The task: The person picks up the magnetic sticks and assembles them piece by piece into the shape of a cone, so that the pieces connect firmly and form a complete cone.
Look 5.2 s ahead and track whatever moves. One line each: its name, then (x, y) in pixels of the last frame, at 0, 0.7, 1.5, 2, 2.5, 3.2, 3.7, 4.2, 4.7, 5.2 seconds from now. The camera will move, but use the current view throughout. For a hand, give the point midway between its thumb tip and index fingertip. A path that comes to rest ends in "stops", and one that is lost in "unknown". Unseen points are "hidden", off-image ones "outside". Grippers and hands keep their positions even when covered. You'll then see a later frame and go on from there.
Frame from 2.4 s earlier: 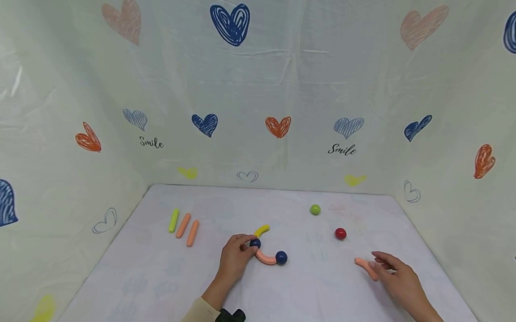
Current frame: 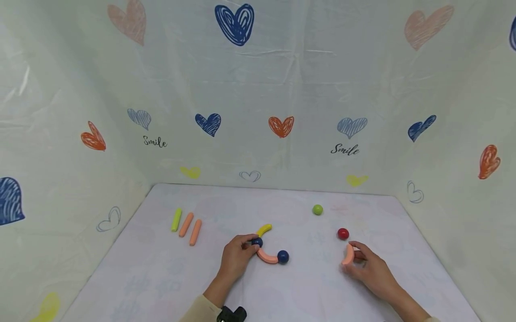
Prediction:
pink curved magnetic stick: (349, 255) (312, 245) (296, 246) (296, 247) (294, 246) stops
yellow curved magnetic stick: (264, 229) (264, 229) (264, 229) (264, 230) (263, 232) (262, 234) (262, 236) (262, 240) (264, 244) (263, 245)
blue magnetic ball: (257, 242) (257, 243) (257, 243) (258, 243) (259, 246) (259, 250) (259, 253) (263, 259) stops
pink curved magnetic stick: (267, 258) (267, 258) (267, 258) (268, 259) (270, 262) (272, 264) (274, 266) (278, 270) (280, 273) (281, 274)
blue magnetic ball: (283, 257) (283, 257) (283, 257) (284, 259) (286, 259) (288, 258) (289, 259) (293, 261) stops
left hand: (255, 244) (255, 245) (256, 246) (256, 247) (257, 250) (259, 254) (260, 256) (263, 262) (266, 267) (267, 268)
right hand: (344, 257) (306, 247) (290, 249) stops

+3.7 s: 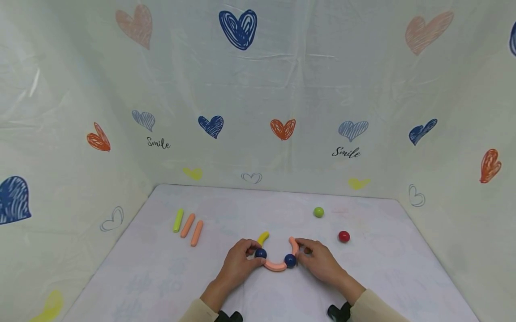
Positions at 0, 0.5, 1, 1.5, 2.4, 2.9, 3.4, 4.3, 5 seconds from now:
yellow curved magnetic stick: (263, 237) (264, 242) (265, 246) stops
blue magnetic ball: (260, 254) (264, 260) (265, 263) stops
pink curved magnetic stick: (275, 267) (279, 272) stops
left hand: (261, 257) (264, 264) (266, 269) (267, 269) (266, 267) (259, 246) (263, 247) stops
right hand: (293, 250) (291, 250) (290, 251) (290, 251) (293, 251) (306, 249) (350, 236) (348, 232) (345, 242)

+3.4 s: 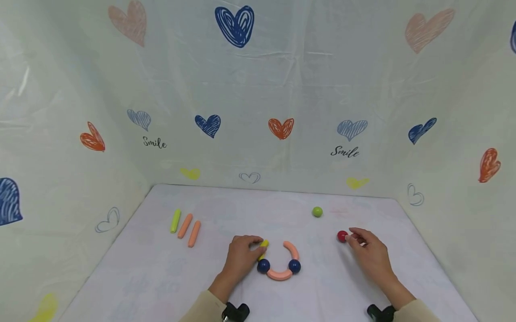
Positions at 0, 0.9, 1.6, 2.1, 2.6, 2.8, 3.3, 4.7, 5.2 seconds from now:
red magnetic ball: (342, 236) (342, 236) (344, 240) (318, 231) (281, 236) (277, 240) stops
right hand: (349, 237) (347, 232) (344, 242) (317, 235) (278, 239) (274, 243) (273, 245) (274, 245) (282, 247)

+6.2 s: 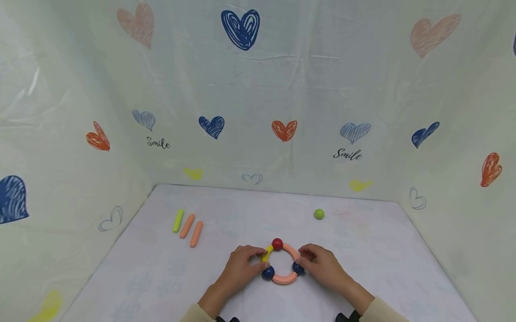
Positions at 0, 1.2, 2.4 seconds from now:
pink curved magnetic stick: (291, 250) (282, 240) (280, 240)
red magnetic ball: (277, 244) (266, 241) (265, 241)
pink curved magnetic stick: (285, 280) (290, 267) (288, 266)
blue magnetic ball: (298, 267) (294, 248) (293, 249)
left hand: (267, 263) (272, 273) (194, 230)

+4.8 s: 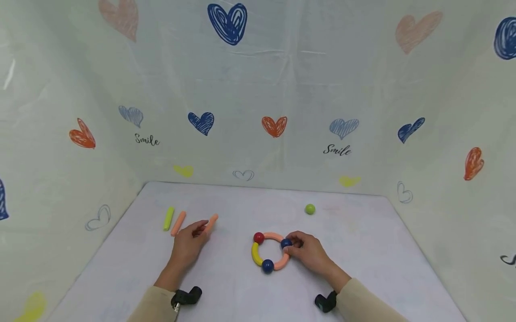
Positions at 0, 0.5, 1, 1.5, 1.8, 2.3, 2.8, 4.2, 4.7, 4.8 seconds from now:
pink curved magnetic stick: (274, 236) (273, 236) (273, 236) (273, 236) (274, 236) (274, 237) (276, 235) (283, 246) (284, 253) (284, 254)
red magnetic ball: (259, 238) (259, 238) (259, 238) (259, 238) (260, 236) (259, 236) (262, 232) (277, 236) stops
pink straight magnetic stick: (210, 224) (241, 225) (257, 224) (259, 225) (260, 224) (260, 223) (264, 219) (281, 224) (285, 226) (285, 226)
yellow curved magnetic stick: (256, 254) (256, 254) (256, 254) (254, 255) (255, 255) (253, 251) (253, 241) (263, 234) stops
blue magnetic ball: (268, 266) (268, 266) (268, 266) (268, 266) (265, 264) (261, 263) (257, 258) (251, 243) stops
pink curved magnetic stick: (282, 261) (282, 261) (282, 262) (282, 261) (280, 262) (277, 263) (273, 262) (257, 261) stops
blue magnetic ball: (286, 244) (285, 243) (285, 244) (285, 244) (285, 244) (284, 246) (283, 248) (274, 263) stops
left hand: (203, 229) (238, 230) (255, 229) (257, 237) (257, 236) (261, 265) (256, 261) (249, 245) stops
right hand: (282, 248) (281, 247) (282, 246) (281, 247) (281, 248) (280, 250) (280, 251) (275, 261) (281, 237) (280, 237)

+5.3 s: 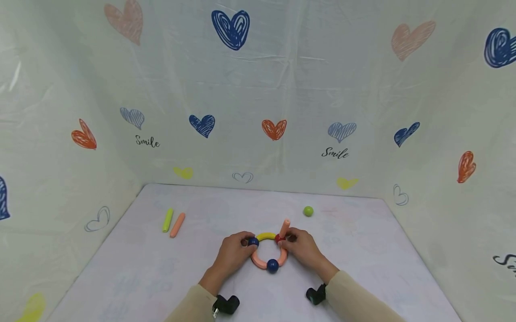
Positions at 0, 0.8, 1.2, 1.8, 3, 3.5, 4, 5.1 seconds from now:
pink straight magnetic stick: (177, 225) (177, 225) (178, 224) (179, 222) (198, 225) (199, 221) (205, 217) (247, 228)
left hand: (253, 245) (217, 227) (185, 220) (180, 222) (191, 226) (193, 222) (200, 219) (244, 229)

